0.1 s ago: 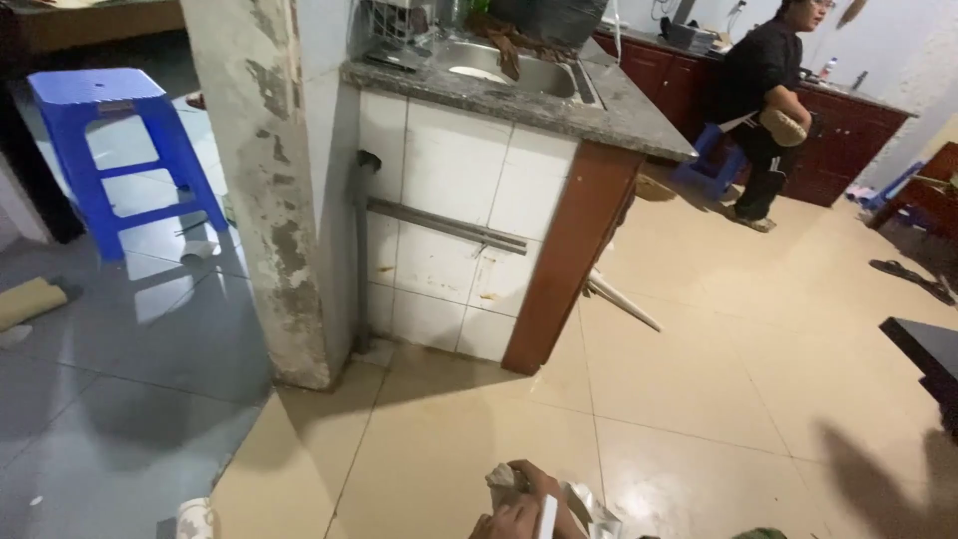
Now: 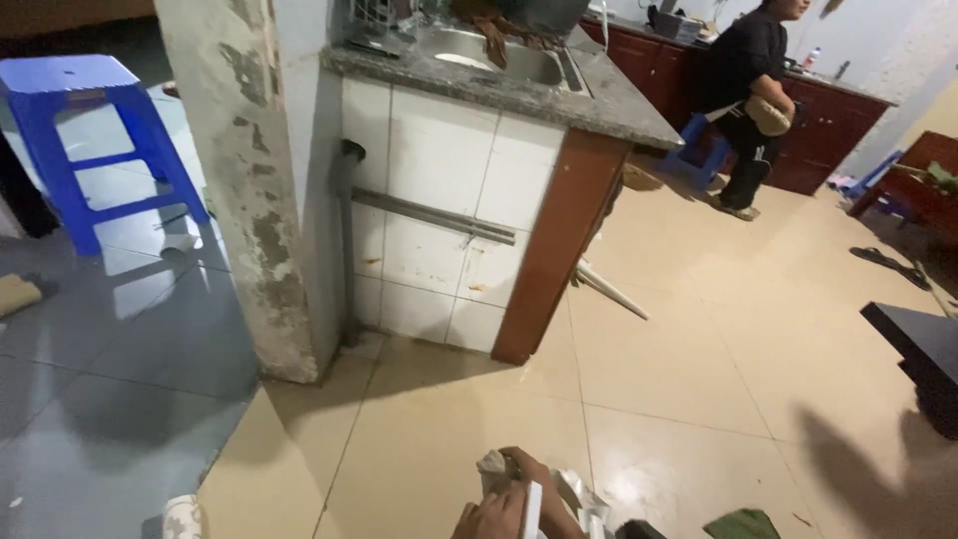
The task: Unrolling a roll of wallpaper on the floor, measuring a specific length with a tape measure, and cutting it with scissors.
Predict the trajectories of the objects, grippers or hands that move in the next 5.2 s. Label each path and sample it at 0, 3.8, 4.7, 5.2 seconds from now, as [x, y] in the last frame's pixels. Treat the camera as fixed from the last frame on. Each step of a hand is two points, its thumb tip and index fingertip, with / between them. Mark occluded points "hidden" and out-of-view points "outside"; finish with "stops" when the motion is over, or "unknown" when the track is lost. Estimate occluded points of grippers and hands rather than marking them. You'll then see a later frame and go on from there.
white wallpaper roll with silver floral pattern: [181, 518] [220, 447] [460, 405] [431, 409]
left hand: [516, 514]/[519, 498] outside/[209, 509] [457, 524]/[457, 456] [434, 499]/[433, 450]
right hand: [503, 484]/[498, 458] outside [468, 466]/[471, 422] [490, 463]/[486, 410]

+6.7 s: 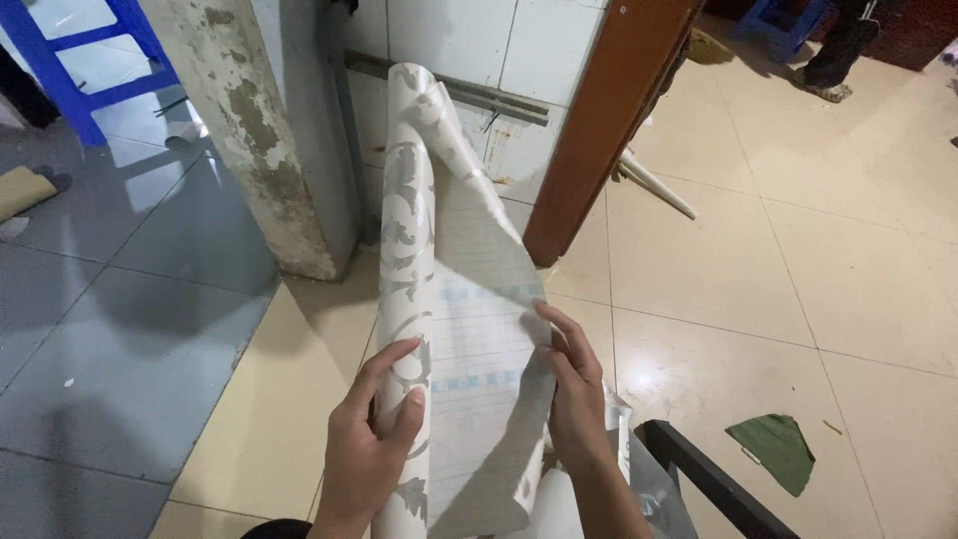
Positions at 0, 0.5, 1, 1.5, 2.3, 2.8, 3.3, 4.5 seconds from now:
white wallpaper roll with silver floral pattern: [430, 314] [429, 312] [428, 308] [425, 307] [426, 297] [420, 293] [414, 305] [405, 298]
left hand: [418, 402]/[416, 351] [420, 404]/[417, 351] [428, 406]/[415, 351] [419, 405]/[400, 337] [420, 409]/[434, 386] [428, 421]/[412, 367] [428, 418]/[427, 382] [400, 411]/[399, 351]
right hand: [542, 358]/[535, 314] [536, 372]/[542, 301] [543, 384]/[547, 299] [546, 387]/[551, 295] [548, 384]/[555, 297] [546, 361]/[550, 301] [545, 349]/[541, 309] [565, 355]/[550, 319]

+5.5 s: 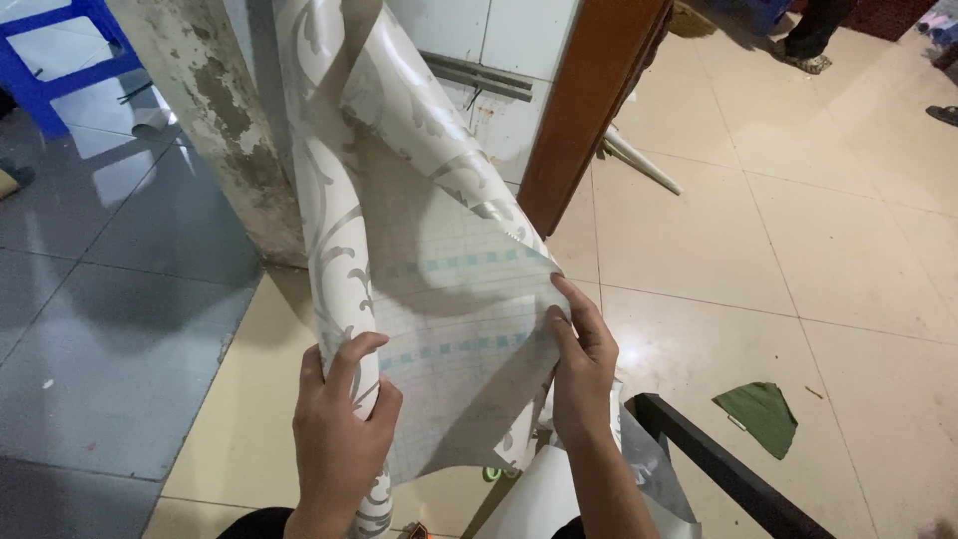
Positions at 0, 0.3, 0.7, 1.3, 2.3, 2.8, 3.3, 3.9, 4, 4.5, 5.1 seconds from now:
white wallpaper roll with silver floral pattern: [382, 262] [382, 261] [382, 259] [383, 260] [383, 261] [385, 260] [385, 261] [386, 263] [387, 263] [401, 263] [402, 266]
left hand: [384, 393]/[382, 338] [382, 390]/[379, 337] [384, 389]/[382, 335] [387, 389]/[382, 336] [390, 389]/[385, 336] [390, 389]/[385, 337] [390, 390]/[385, 337] [390, 390]/[384, 335] [390, 389]/[385, 336] [398, 391]/[393, 334] [401, 393]/[411, 337]
right hand: [556, 317]/[552, 282] [550, 323]/[550, 281] [548, 327]/[556, 284] [552, 325]/[560, 282] [549, 326]/[554, 276] [546, 324]/[556, 275] [540, 327]/[560, 276] [538, 335]/[554, 272] [539, 337]/[553, 273] [529, 323]/[544, 275] [531, 324]/[546, 283]

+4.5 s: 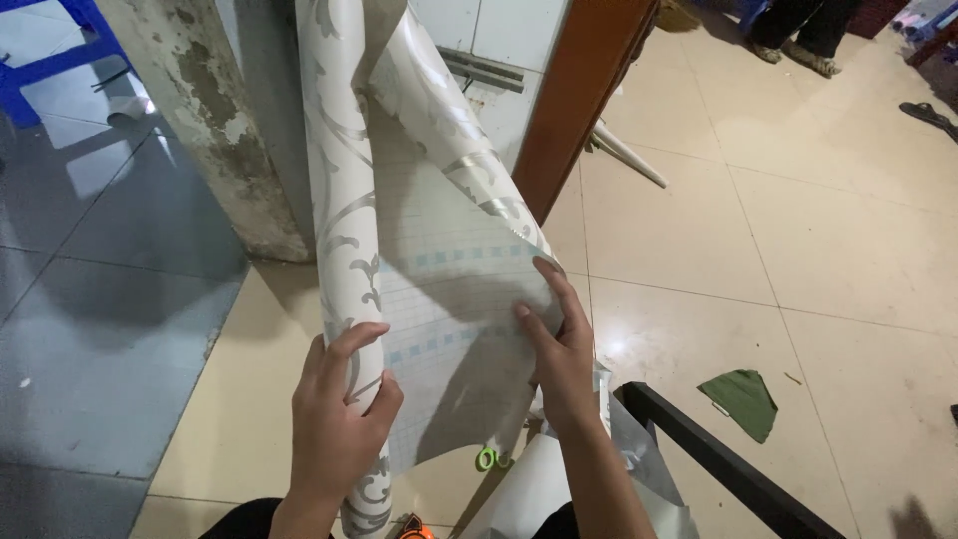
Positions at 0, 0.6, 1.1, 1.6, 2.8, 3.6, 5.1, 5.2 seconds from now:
white wallpaper roll with silver floral pattern: [388, 255] [389, 257] [385, 265] [384, 265] [387, 264] [386, 267] [392, 282] [393, 281]
left hand: [386, 384]/[381, 327] [390, 386]/[399, 329] [386, 381]/[390, 347] [381, 379]/[384, 321] [383, 383]/[388, 325] [383, 383]/[387, 326] [386, 385]/[392, 360] [387, 385]/[384, 362]
right hand: [518, 314]/[532, 266] [519, 315]/[534, 274] [520, 312]/[534, 269] [523, 312]/[538, 269] [520, 312]/[536, 272] [525, 312]/[547, 274] [531, 305]/[574, 264] [534, 304]/[579, 264]

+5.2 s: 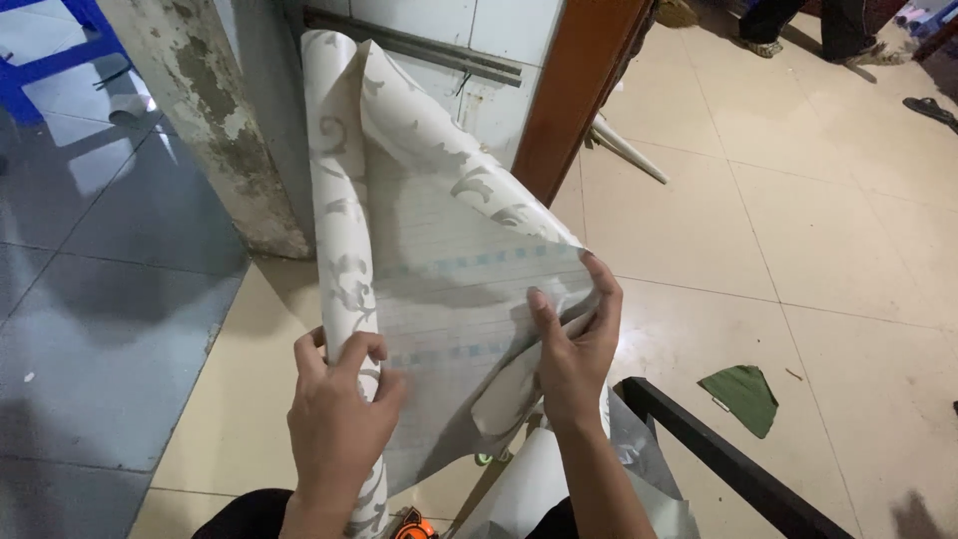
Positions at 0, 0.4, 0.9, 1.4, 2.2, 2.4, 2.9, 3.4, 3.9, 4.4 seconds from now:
left hand: [385, 383]/[382, 360] [372, 382]/[369, 329] [373, 380]/[368, 353] [366, 378]/[377, 342] [367, 377]/[367, 343] [371, 377]/[352, 342] [362, 381]/[369, 334] [356, 377]/[352, 328] [362, 373]/[347, 343] [336, 369]/[349, 323]
right hand: [532, 300]/[577, 260] [539, 298]/[584, 259] [562, 294]/[611, 256] [575, 293]/[622, 256] [610, 292]/[658, 260] [617, 291]/[663, 261] [631, 290]/[679, 262] [650, 287]/[702, 261] [655, 291]/[707, 266] [663, 291]/[716, 267]

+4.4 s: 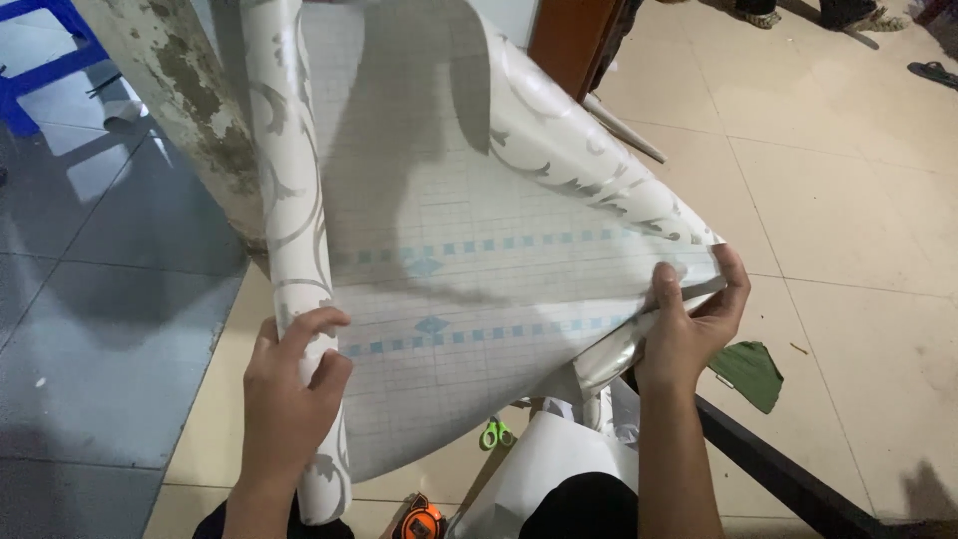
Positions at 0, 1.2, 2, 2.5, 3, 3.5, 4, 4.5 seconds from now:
white wallpaper roll with silver floral pattern: [382, 255] [409, 264] [411, 258] [407, 247] [397, 240] [350, 226] [362, 246] [372, 273]
left hand: [334, 365]/[344, 318] [352, 368]/[316, 299] [346, 358]/[322, 322] [335, 356]/[304, 309] [330, 354]/[301, 310] [271, 346]/[230, 298] [250, 349]/[223, 305] [280, 385]/[251, 354]
right hand: [662, 273]/[716, 247] [741, 279]/[786, 266] [771, 281]/[822, 266] [765, 282]/[820, 265] [758, 282]/[795, 259] [753, 304]/[761, 253] [738, 325]/[748, 264] [748, 315]/[750, 288]

